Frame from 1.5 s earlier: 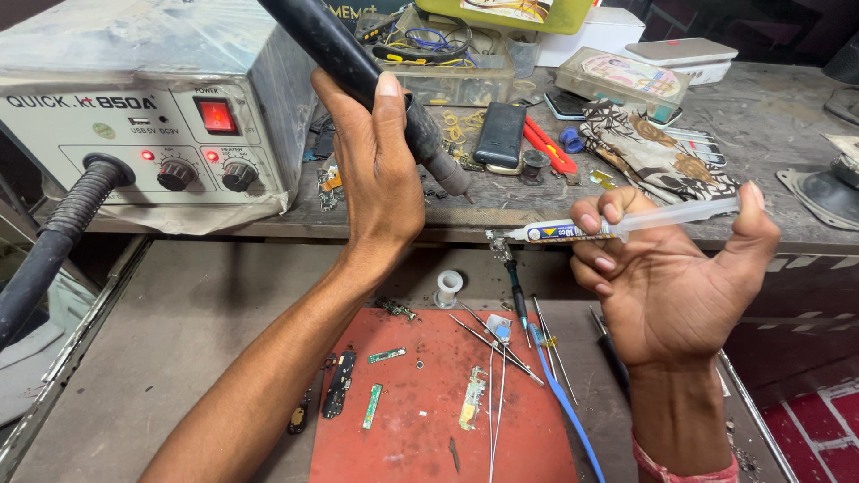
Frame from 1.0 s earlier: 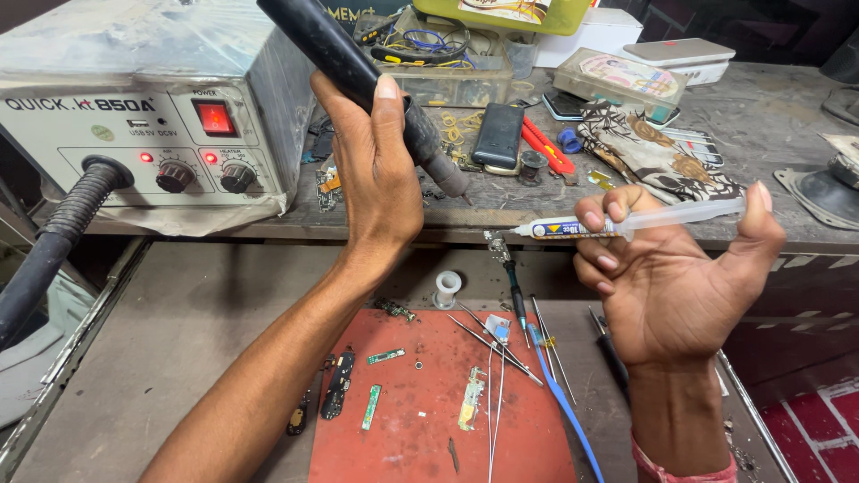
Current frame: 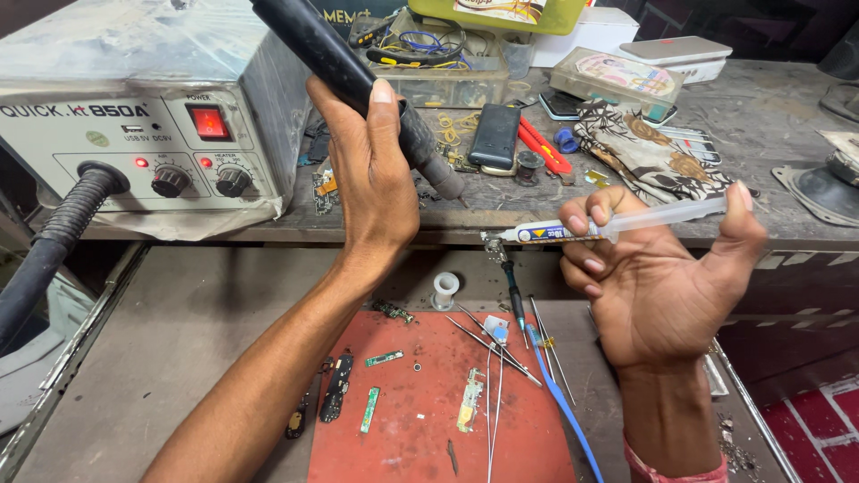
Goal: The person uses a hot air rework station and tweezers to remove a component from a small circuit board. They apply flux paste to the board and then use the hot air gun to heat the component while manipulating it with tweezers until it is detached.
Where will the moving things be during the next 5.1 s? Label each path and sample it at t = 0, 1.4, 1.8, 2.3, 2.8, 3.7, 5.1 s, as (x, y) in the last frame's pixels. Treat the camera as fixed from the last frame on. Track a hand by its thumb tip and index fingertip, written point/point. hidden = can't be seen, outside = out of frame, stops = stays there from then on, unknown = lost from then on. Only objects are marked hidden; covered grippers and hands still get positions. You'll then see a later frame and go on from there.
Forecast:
flux paste syringe: (607, 225) (609, 223) (609, 223) (612, 223) (620, 229) (620, 237) (561, 359)
right hand: (761, 196)/(614, 233) (765, 197)/(615, 230) (766, 198)/(617, 237) (772, 200)/(621, 239) (778, 205)/(624, 241) (793, 229)/(621, 238) (587, 389)/(556, 356)

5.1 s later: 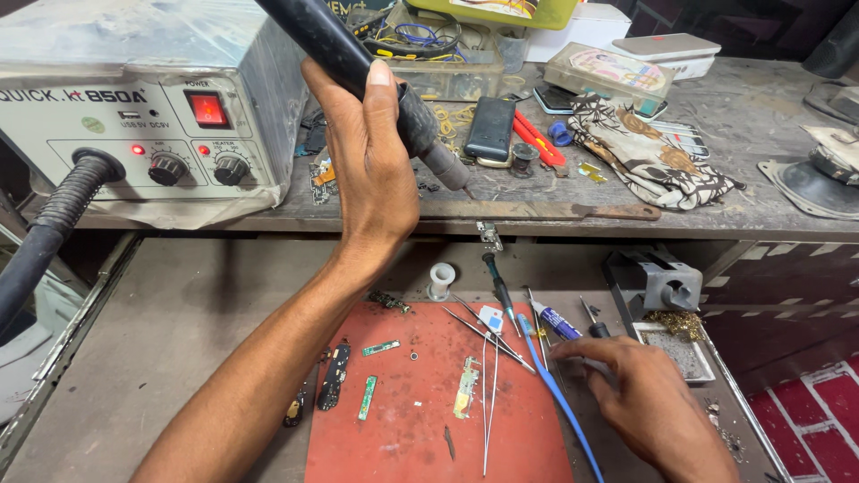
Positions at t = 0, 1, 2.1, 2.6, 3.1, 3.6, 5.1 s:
black hot air gun handpiece: (353, 70) (368, 69) (425, 69) (432, 52) (440, 61) (439, 61) (446, 63)
long metal tweezers: (489, 402) (485, 406) (602, 265) (613, 256) (641, 238) (611, 251) (591, 218)
left hand: (374, 72)/(364, 58) (391, 78)/(354, 40) (450, 73)/(426, 62) (458, 65)/(434, 65) (468, 74)/(440, 70) (466, 75)/(440, 70) (467, 72)/(439, 44)
right hand: (587, 377)/(557, 345) (500, 407)/(477, 391) (584, 269)/(591, 251) (618, 255)/(618, 233) (603, 227)/(624, 223) (572, 238)/(604, 244) (564, 225)/(591, 214)

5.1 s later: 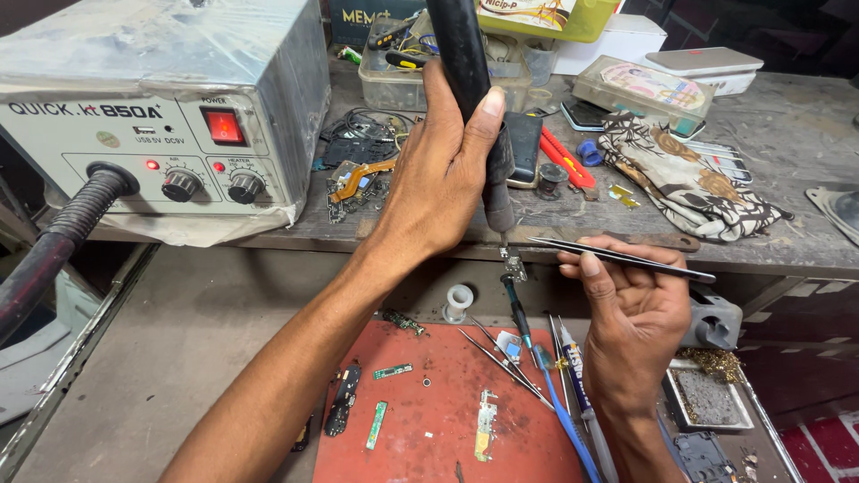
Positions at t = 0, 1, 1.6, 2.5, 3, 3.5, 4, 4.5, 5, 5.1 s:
long metal tweezers: (621, 259) (632, 262) (635, 262) (634, 275) (624, 277) (615, 276) stops
right hand: (588, 258)/(617, 248) (600, 259)/(630, 247) (604, 258)/(628, 246) (596, 270)/(626, 260) (581, 272)/(612, 262) (574, 273)/(604, 259) (571, 272)/(599, 260) stops

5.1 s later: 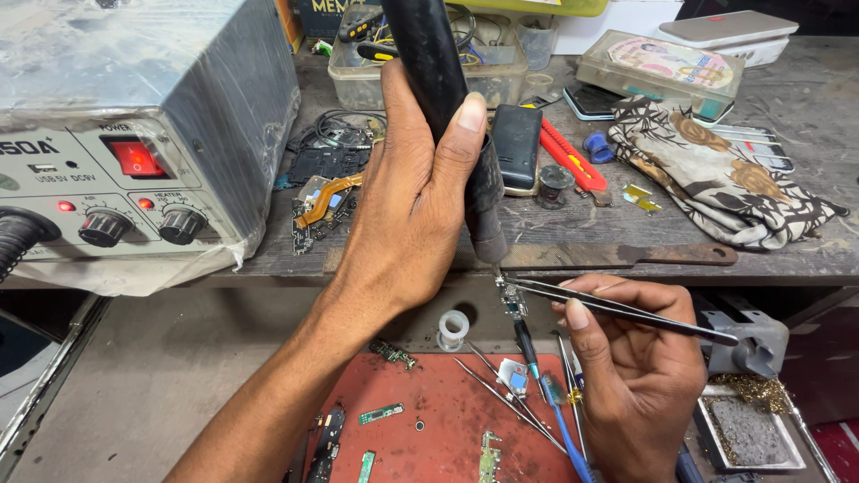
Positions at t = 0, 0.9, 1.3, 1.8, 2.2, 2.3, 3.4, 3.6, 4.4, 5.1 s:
long metal tweezers: (621, 309) (625, 313) (627, 315) (624, 314) (625, 321) (625, 321) (627, 324) (628, 323) (627, 321) (623, 343)
right hand: (575, 308)/(603, 293) (576, 311)/(611, 295) (576, 312)/(609, 296) (575, 313)/(604, 297) (576, 313)/(605, 299) (577, 315)/(607, 298) (579, 317)/(611, 302) (581, 314)/(615, 300) (580, 312)/(611, 299) (569, 327)/(605, 315)

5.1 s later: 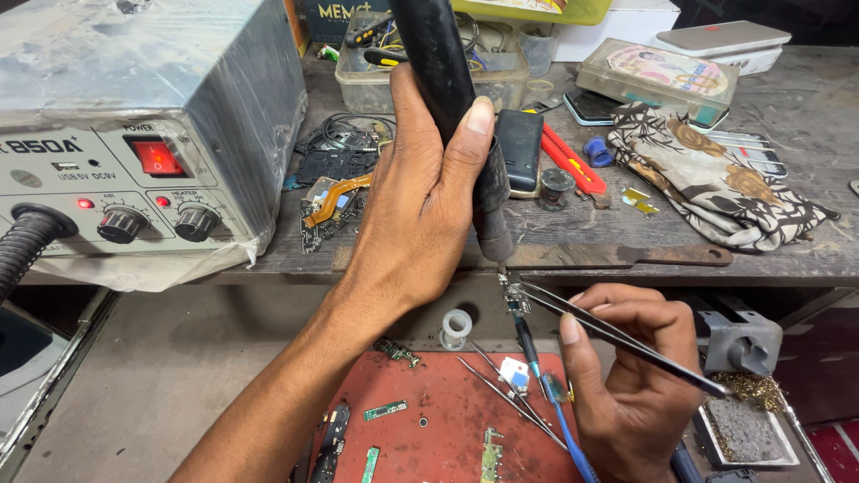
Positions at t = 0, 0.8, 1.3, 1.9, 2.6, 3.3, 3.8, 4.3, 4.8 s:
long metal tweezers: (623, 339) (568, 375) (620, 369) (580, 365) (563, 365) stops
right hand: (571, 324)/(605, 312) (542, 348)/(580, 333) (575, 338)/(611, 329) (539, 342)/(586, 331) (528, 343)/(571, 332) stops

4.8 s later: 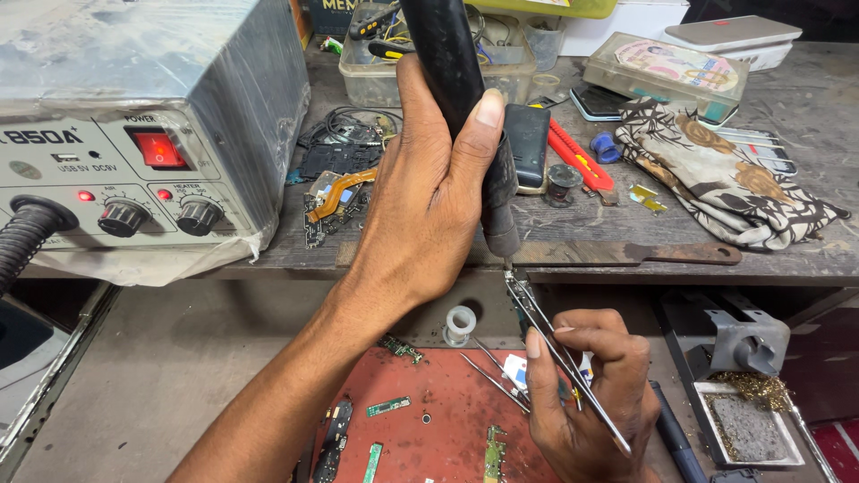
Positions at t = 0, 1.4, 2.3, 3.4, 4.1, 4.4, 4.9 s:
left hand: (488, 105)/(458, 65) (486, 108)/(451, 56) (485, 99)/(444, 54) (480, 100)/(433, 50) (485, 99)/(446, 73) (485, 99)/(451, 67) (480, 106)/(446, 75)

